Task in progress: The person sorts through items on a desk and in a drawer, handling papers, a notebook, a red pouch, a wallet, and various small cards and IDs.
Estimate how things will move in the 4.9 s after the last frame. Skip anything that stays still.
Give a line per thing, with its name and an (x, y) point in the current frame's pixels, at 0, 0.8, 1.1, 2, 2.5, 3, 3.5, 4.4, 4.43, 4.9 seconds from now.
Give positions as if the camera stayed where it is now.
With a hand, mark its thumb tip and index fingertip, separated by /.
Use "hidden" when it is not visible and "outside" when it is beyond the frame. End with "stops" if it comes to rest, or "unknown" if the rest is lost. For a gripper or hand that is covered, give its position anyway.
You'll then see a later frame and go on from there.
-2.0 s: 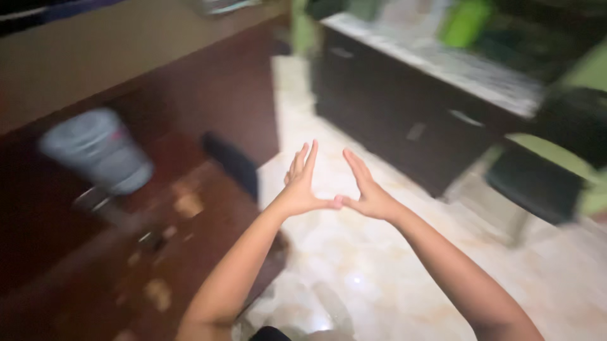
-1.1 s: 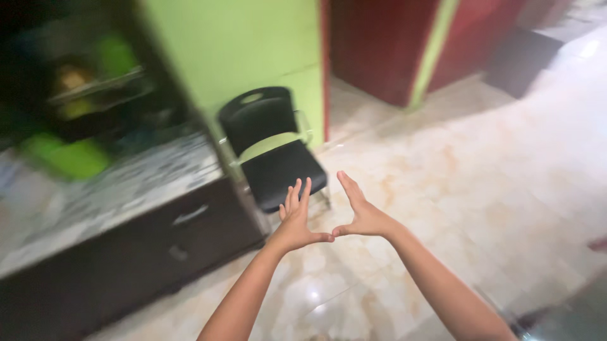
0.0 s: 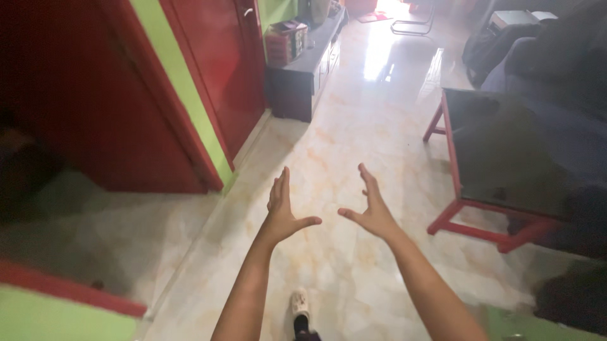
left hand: (321, 225)/(284, 170) (374, 68)/(358, 39) (371, 41)/(355, 17) outside outside outside outside outside outside outside
right hand: (338, 212)/(362, 165) (384, 60)/(402, 37) (383, 34)/(398, 15) outside outside outside outside outside outside outside

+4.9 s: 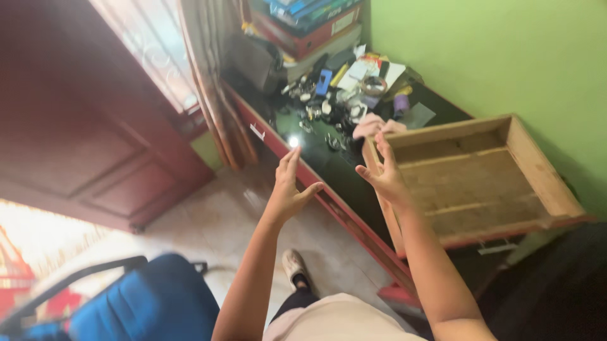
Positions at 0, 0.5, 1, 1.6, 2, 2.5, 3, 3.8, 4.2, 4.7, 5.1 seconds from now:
brown tape roll: (374, 86) (374, 86) (376, 91) (362, 79) (350, 80) (347, 70) (344, 84) (344, 58) stops
white coverless notebook: (381, 74) (381, 74) (381, 74) (381, 74) (381, 74) (381, 74) (388, 95) (402, 84) (395, 74) (345, 61) (340, 41)
left hand: (323, 187)/(298, 146) (321, 99)/(321, 96) (324, 70)/(326, 67) (346, 81)/(350, 78) (344, 76)/(347, 85) (341, 64)/(347, 68) (338, 76)/(339, 75) (341, 63)/(341, 53) (357, 65)/(363, 68) (354, 40)/(365, 57) (352, 31)/(346, 45)
right hand: (358, 170)/(379, 134) (374, 110)/(385, 98) (370, 107)/(376, 96) (353, 94)/(358, 89) (340, 85)/(346, 80) (380, 84)/(387, 79) (387, 113)/(391, 115) (402, 103)/(404, 104) (400, 97)/(400, 101) (327, 49)/(334, 51) (353, 66)/(358, 63)

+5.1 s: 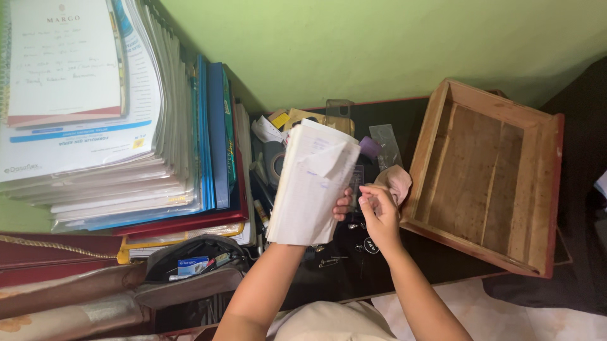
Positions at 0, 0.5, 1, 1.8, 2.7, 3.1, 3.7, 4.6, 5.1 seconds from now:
white coverless notebook: (312, 184) (363, 224) (401, 230) (457, 317) (430, 305) (417, 274) (407, 258) (405, 321) (413, 317)
loose handwritten sheet of paper: hidden hidden hidden hidden (546, 290) (510, 271) (503, 330) (459, 283) (433, 299)
left hand: (314, 162)/(345, 194) (355, 195)/(349, 203) (375, 220)/(373, 212) (430, 288)/(426, 284) (402, 292)/(402, 285) (373, 279)/(382, 264) (362, 271)/(385, 254) (399, 282)/(431, 253) (412, 286)/(441, 263)
right hand: (361, 198)/(361, 189) (398, 204)/(387, 180) (431, 224)/(443, 207) (484, 314)/(476, 299) outside (576, 275)/(580, 274) (524, 327)/(527, 317) (541, 321)/(539, 314) (494, 320)/(493, 308)

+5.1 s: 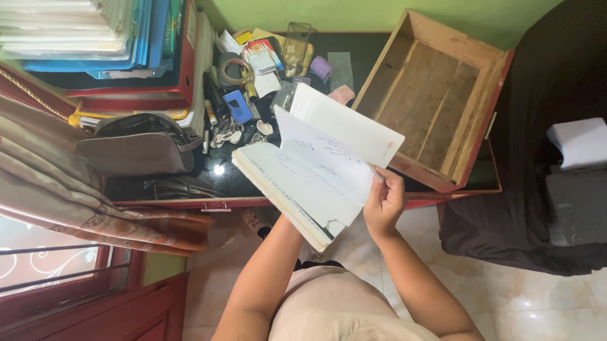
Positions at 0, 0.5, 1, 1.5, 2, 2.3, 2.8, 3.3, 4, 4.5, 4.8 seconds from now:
white coverless notebook: (311, 178) (315, 179) (339, 151) (333, 165) (348, 158) (347, 171) (309, 201) (306, 238) (292, 243) (255, 248) (252, 221)
loose handwritten sheet of paper: (327, 159) (334, 148) hidden hidden hidden hidden hidden hidden hidden hidden hidden
red-fronted desk drawer with cables: (216, 206) (216, 206) (216, 206) (216, 206) (216, 206) (216, 206) (218, 204) (213, 230) (212, 251) (215, 257) (221, 256)
left hand: (305, 139)/(339, 129) (305, 133)/(327, 124) (314, 145)/(313, 142) (317, 173)/(313, 161) (308, 173)/(315, 168) (260, 209)/(254, 204) (235, 216)/(230, 199) (242, 259)/(237, 242) (240, 277)/(243, 272) (240, 280)/(241, 272) (244, 278)/(244, 276)
right hand: (376, 177)/(378, 169) (376, 176)/(379, 169) (388, 150)/(398, 125) (363, 168)/(360, 161) (372, 168)/(369, 162) (369, 184)/(367, 177) (328, 214)/(328, 205) (318, 259)/(320, 251) (306, 256)/(307, 250) (265, 265)/(268, 253) (250, 240)/(254, 230)

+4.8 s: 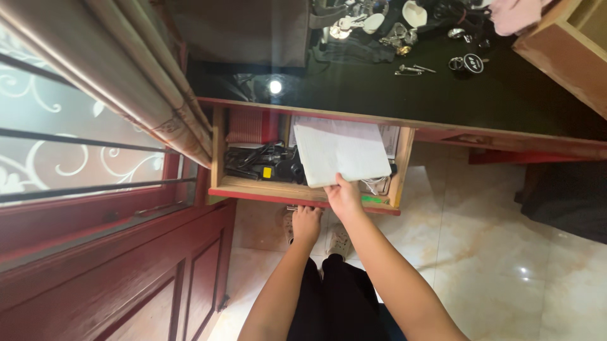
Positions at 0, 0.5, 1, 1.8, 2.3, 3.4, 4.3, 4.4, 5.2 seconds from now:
white coverless notebook: (341, 152) (362, 132) (367, 135) (363, 135) (341, 155) (333, 164) (323, 172) (322, 172) (352, 188)
red-fronted desk drawer with cables: (305, 188) (305, 189) (305, 190) (301, 188) (303, 192) (299, 192) (290, 196) stops
red striped pouch: (253, 126) (253, 126) (253, 126) (253, 126) (253, 126) (253, 126) (253, 126) (251, 133) (248, 141)
left hand: (320, 214)/(319, 212) (320, 216)/(319, 214) (321, 216)/(319, 211) (320, 217)/(321, 209) (318, 217)/(318, 209) (308, 228)/(312, 210) (254, 133)/(253, 146) (248, 131)/(255, 143) (255, 159)/(259, 153)
right hand: (338, 173)/(341, 163) (354, 131)/(354, 125) (364, 133)/(360, 127) (376, 130)/(376, 125) (362, 152)/(362, 142) (354, 163)/(355, 152) (345, 164)/(353, 155) (344, 166)/(352, 156) (375, 181)/(383, 166)

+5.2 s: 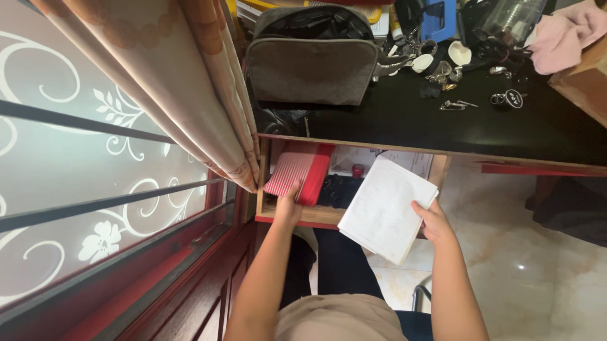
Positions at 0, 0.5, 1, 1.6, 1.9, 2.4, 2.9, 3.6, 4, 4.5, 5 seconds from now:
white coverless notebook: (388, 209) (358, 194) (370, 198) (415, 260) (415, 255) (410, 242) (401, 235) (357, 200) (361, 195) (356, 196) (352, 193)
red striped pouch: (300, 172) (286, 211) (301, 200) (405, 174) (412, 168) (399, 156) (409, 158) stops
left hand: (297, 183)/(297, 176) (276, 237)/(277, 225) (290, 225)/(289, 213) (371, 181)/(371, 174) (368, 164)/(365, 161) (355, 155)/(351, 149) (355, 167)/(350, 159) (290, 156)/(292, 154) (312, 172)/(307, 164) (315, 158)/(310, 154) (305, 153)/(301, 145)
right hand: (413, 203)/(418, 188) (379, 182)/(382, 167) (387, 183)/(388, 169) (441, 247)/(441, 233) (440, 241)/(439, 226) (433, 228)/(432, 213) (424, 220)/(423, 204) (371, 181)/(373, 166) (379, 178)/(383, 163) (375, 183)/(380, 173) (370, 177)/(373, 166)

